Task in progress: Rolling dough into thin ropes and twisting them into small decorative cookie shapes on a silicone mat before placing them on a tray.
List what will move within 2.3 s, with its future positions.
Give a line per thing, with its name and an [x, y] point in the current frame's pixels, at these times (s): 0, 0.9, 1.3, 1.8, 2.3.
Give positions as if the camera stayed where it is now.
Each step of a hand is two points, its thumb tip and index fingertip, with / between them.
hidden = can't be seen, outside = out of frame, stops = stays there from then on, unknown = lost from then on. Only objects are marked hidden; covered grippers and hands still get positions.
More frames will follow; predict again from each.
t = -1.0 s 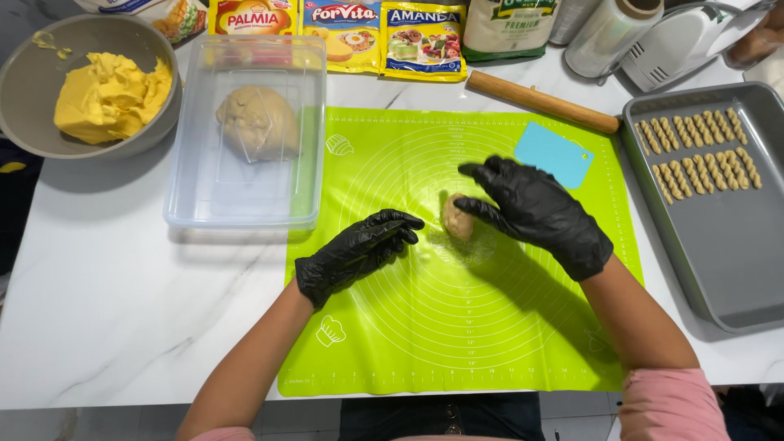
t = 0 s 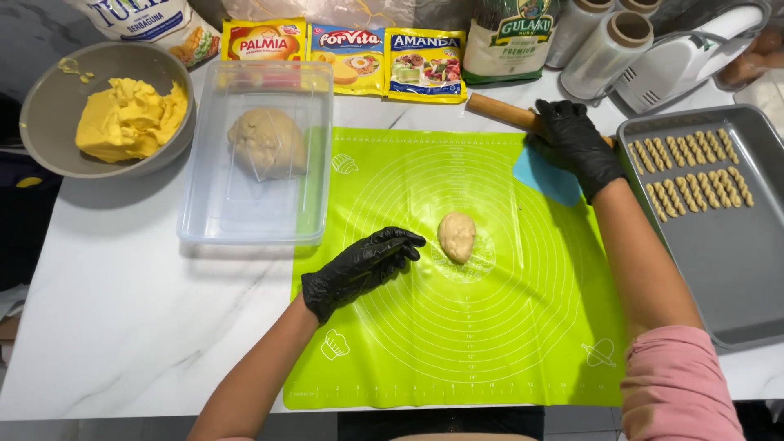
wooden rolling pin: [539, 124] [453, 232] [455, 221] [455, 213] [449, 207]
left hand: [402, 240]/[421, 237] [442, 236]/[436, 201] [444, 214]/[428, 173] [442, 205]/[435, 163] [436, 184]/[427, 153]
right hand: [525, 142]/[534, 103] [470, 228]/[458, 211] [467, 202]/[457, 178] [468, 197]/[455, 172] [464, 183]/[450, 156]

